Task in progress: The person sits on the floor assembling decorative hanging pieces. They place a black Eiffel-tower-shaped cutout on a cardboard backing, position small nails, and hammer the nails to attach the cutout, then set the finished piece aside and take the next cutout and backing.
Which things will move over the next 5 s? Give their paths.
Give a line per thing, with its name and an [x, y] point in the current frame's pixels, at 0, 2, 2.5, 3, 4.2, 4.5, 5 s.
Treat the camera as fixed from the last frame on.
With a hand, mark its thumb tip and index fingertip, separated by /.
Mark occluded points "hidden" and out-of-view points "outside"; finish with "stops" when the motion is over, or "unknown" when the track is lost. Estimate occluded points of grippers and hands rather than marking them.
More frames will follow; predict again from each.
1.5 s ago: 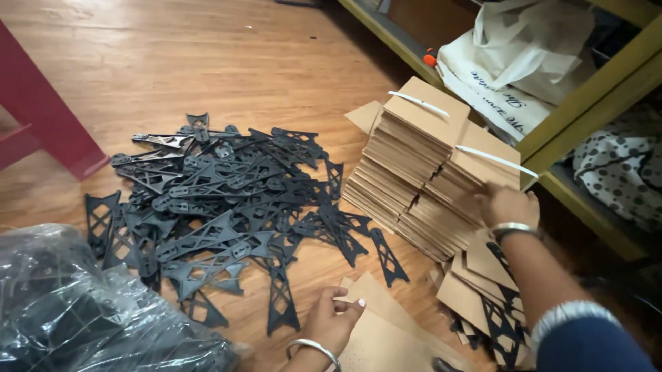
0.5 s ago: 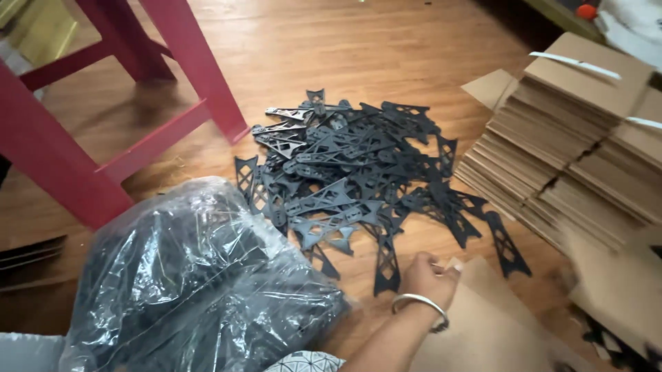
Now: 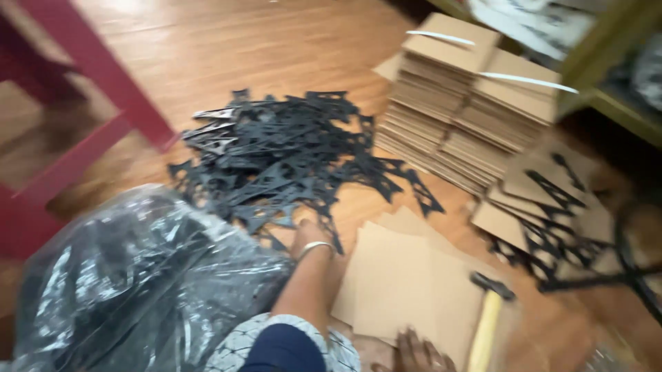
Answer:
black tower-shaped cutout: [330, 229] hidden [392, 250] [429, 297] [409, 301] stops
brown cardboard backing sheet: [395, 284] [421, 256] [421, 256] [419, 273] [422, 278] stops
left hand: [323, 230]/[310, 229] [358, 207]/[325, 190] [353, 224]/[330, 225] [393, 306]/[375, 251] [383, 294]/[390, 256] [407, 302]/[398, 268] [403, 313]/[397, 267]
right hand: [374, 363]/[405, 335] [318, 225]/[323, 214] [417, 271]/[413, 274] [441, 328]/[445, 327] [421, 322]/[425, 326] [417, 321]/[421, 324] [417, 322]/[419, 323]

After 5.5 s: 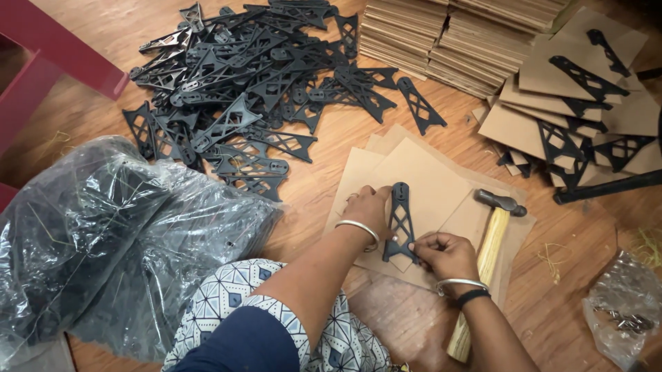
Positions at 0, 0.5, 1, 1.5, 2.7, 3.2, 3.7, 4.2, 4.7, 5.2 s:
left hand: [395, 242]/[388, 189] [393, 243]/[389, 189] [394, 243]/[386, 186] [403, 235]/[384, 181] [398, 217]/[382, 177] [395, 216]/[380, 176] [391, 210]/[375, 174] [388, 209]/[375, 175] [389, 212]/[375, 174] [385, 208]/[376, 172]
right hand: [413, 245]/[416, 247] [413, 245]/[416, 248] [414, 246]/[417, 249] [413, 246]/[415, 250] [616, 308]/[631, 311] [624, 292]/[622, 299] [421, 187]/[418, 184] [408, 177]/[408, 176] [401, 179]/[403, 179] [478, 267]/[526, 262]

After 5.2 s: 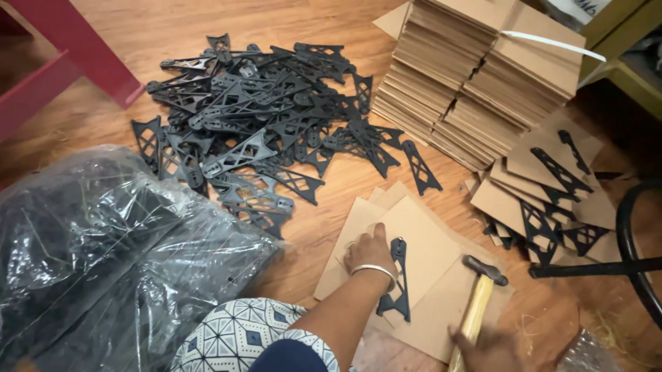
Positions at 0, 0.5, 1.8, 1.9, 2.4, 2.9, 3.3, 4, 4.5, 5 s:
hammer with wooden handle: [474, 315] hidden [436, 269] [449, 291] [447, 311] [447, 311] [447, 311] [447, 311] [447, 298] [535, 271]
left hand: [387, 264]/[381, 227] [389, 272]/[363, 219] [397, 273]/[357, 218] [394, 268]/[356, 217] [403, 284]/[361, 224] [398, 280]/[359, 223] [399, 274]/[359, 219] [387, 263]/[358, 216] [390, 269]/[361, 216] [400, 276]/[360, 221]

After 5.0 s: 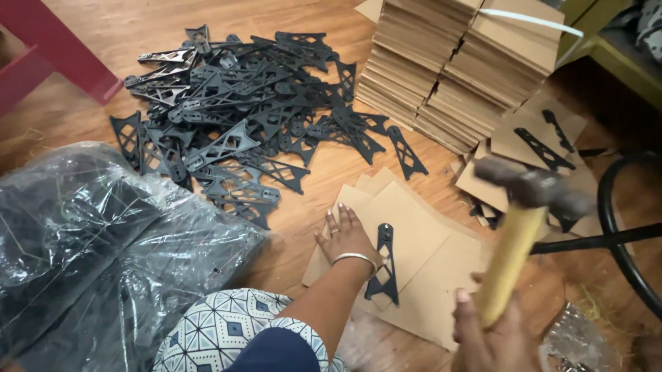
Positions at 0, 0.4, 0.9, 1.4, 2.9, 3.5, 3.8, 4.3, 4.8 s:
hammer with wooden handle: [512, 248] [466, 258] [435, 273] [426, 266] [601, 292] [482, 297] [490, 281] [477, 292] [446, 287]
left hand: [385, 260]/[345, 207] [381, 261]/[344, 209] [384, 261]/[345, 208] [386, 262]/[352, 210] [398, 302]/[366, 246] [399, 301]/[369, 243] [396, 299]/[367, 241] [391, 297]/[364, 244] [388, 299]/[365, 247]
right hand: [459, 297]/[471, 282] [435, 303]/[454, 290] [435, 312]/[451, 300] [415, 310]/[423, 303] [496, 345]/[529, 312] [454, 337]/[482, 329] [451, 338]/[474, 323] [445, 341]/[465, 328] [443, 334]/[455, 320]

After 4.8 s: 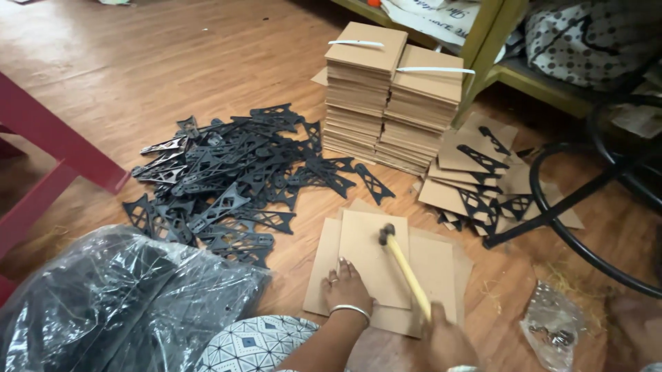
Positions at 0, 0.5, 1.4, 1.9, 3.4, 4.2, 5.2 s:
hammer with wooden handle: [405, 272] [441, 276] [454, 313] stops
black tower-shaped cutout: hidden hidden [467, 176] hidden [482, 174] stops
brown cardboard backing sheet: [374, 258] [384, 258] [469, 170] [469, 165] stops
brown cardboard backing sheet: [429, 72] [429, 72] [429, 72] [436, 84] [381, 271] [399, 264] [391, 261]
black tower-shaped cutout: [267, 218] [267, 218] [267, 218] [267, 218] hidden [400, 282] [392, 282]
left hand: [374, 300]/[347, 260] [378, 295]/[348, 261] [352, 215]/[342, 217] [346, 212]/[334, 214] [310, 211]/[303, 215] [390, 298]/[366, 251] [389, 293]/[380, 253]
right hand: [427, 322]/[435, 308] [430, 316]/[444, 309] [466, 153]/[490, 154] [442, 122]/[441, 117] [406, 319]/[411, 312] [408, 276]/[409, 271] [399, 279]/[404, 275]

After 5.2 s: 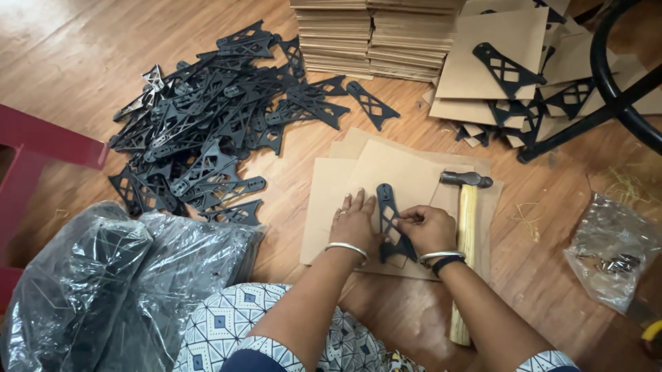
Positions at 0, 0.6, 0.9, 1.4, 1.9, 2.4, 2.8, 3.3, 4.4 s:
left hand: [385, 240]/[373, 195] [383, 240]/[373, 195] [387, 223]/[364, 188] [381, 225]/[361, 186] [388, 224]/[367, 187] [384, 221]/[362, 187] [382, 221]/[362, 186] [382, 220]/[359, 185] [375, 216]/[353, 182]
right hand: [396, 222]/[404, 216] [395, 222]/[402, 217] [396, 224]/[404, 220] [520, 254]/[526, 247] [609, 276]/[620, 273] [591, 261]/[607, 267] [522, 247]/[523, 243] [400, 205]/[404, 201] [383, 176]/[389, 174]

